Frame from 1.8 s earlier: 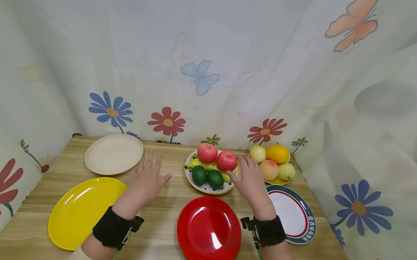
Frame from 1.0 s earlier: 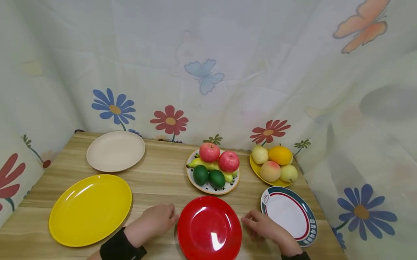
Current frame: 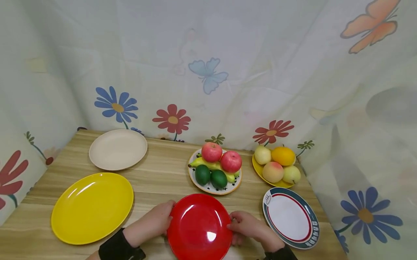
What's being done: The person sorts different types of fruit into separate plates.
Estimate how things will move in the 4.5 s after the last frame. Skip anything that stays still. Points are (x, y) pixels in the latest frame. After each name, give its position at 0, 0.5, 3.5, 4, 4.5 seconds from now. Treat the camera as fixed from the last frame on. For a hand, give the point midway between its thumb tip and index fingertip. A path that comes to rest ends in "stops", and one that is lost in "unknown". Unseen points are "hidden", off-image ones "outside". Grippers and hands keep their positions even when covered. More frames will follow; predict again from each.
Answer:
red plate: (200, 227) (190, 225) (187, 221) stops
large yellow plate: (93, 208) (93, 208) (92, 209) (95, 215) (100, 219)
left hand: (181, 210) (170, 208) (65, 210) (68, 212) (74, 214)
right hand: (228, 223) (219, 216) unknown

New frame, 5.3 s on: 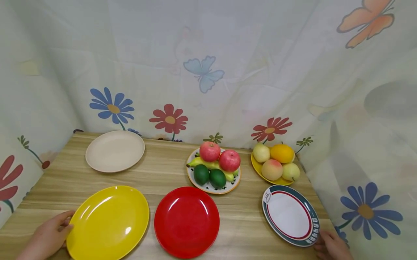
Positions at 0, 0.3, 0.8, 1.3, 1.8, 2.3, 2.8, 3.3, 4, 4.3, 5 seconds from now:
white plate with green and red rim: (291, 215) (291, 215) (291, 215) (291, 215) (290, 215) (290, 215) (291, 215) (290, 217) (285, 221) (282, 222) (272, 225)
left hand: (82, 217) (87, 216) (90, 213) stops
right hand: (322, 230) (322, 230) (321, 230) (318, 228) (319, 228) (318, 228) (317, 228) (317, 231) (314, 234) (311, 234) (299, 234)

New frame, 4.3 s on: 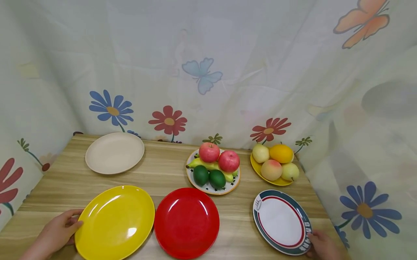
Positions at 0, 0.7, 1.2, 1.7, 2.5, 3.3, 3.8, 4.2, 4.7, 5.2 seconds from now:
white plate with green and red rim: (282, 222) (272, 226) (264, 226) (256, 225) (251, 225) stops
right hand: (311, 234) (299, 234) (292, 232) (283, 230) (279, 230) (277, 229) (277, 229) (277, 228) (286, 209) (258, 176)

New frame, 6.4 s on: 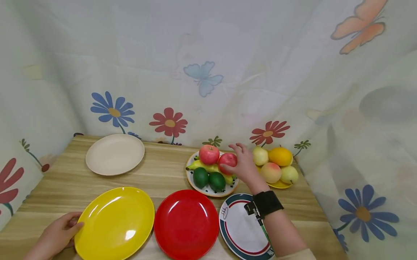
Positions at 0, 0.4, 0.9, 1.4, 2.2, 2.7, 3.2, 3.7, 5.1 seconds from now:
red apple: (228, 162) (227, 161) (225, 160) (224, 160) (224, 160) (227, 158) (225, 155) (217, 152) (190, 155)
right hand: (228, 154) (224, 156) (222, 157) (222, 159) (223, 159) (226, 158) (224, 155) (216, 151) (189, 155)

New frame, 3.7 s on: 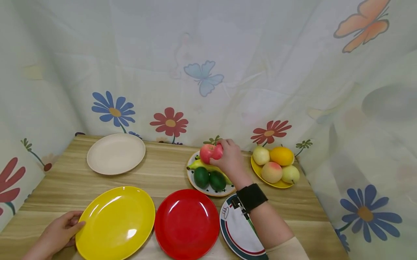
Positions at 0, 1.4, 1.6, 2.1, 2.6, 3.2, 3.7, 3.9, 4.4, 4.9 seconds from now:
red apple: (218, 152) (190, 155) (184, 156) (172, 162) (163, 165) (151, 170) (141, 178) (135, 182) (121, 192) (113, 200)
right hand: (216, 151) (190, 155) (184, 156) (172, 161) (163, 164) (151, 170) (141, 177) (136, 181) (122, 192) (114, 201)

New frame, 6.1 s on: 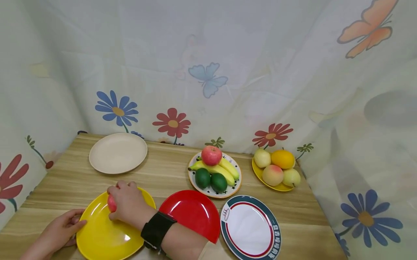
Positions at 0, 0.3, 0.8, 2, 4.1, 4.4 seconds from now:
right hand: (114, 203) (114, 203) (114, 204) (112, 194) (191, 146) (198, 143)

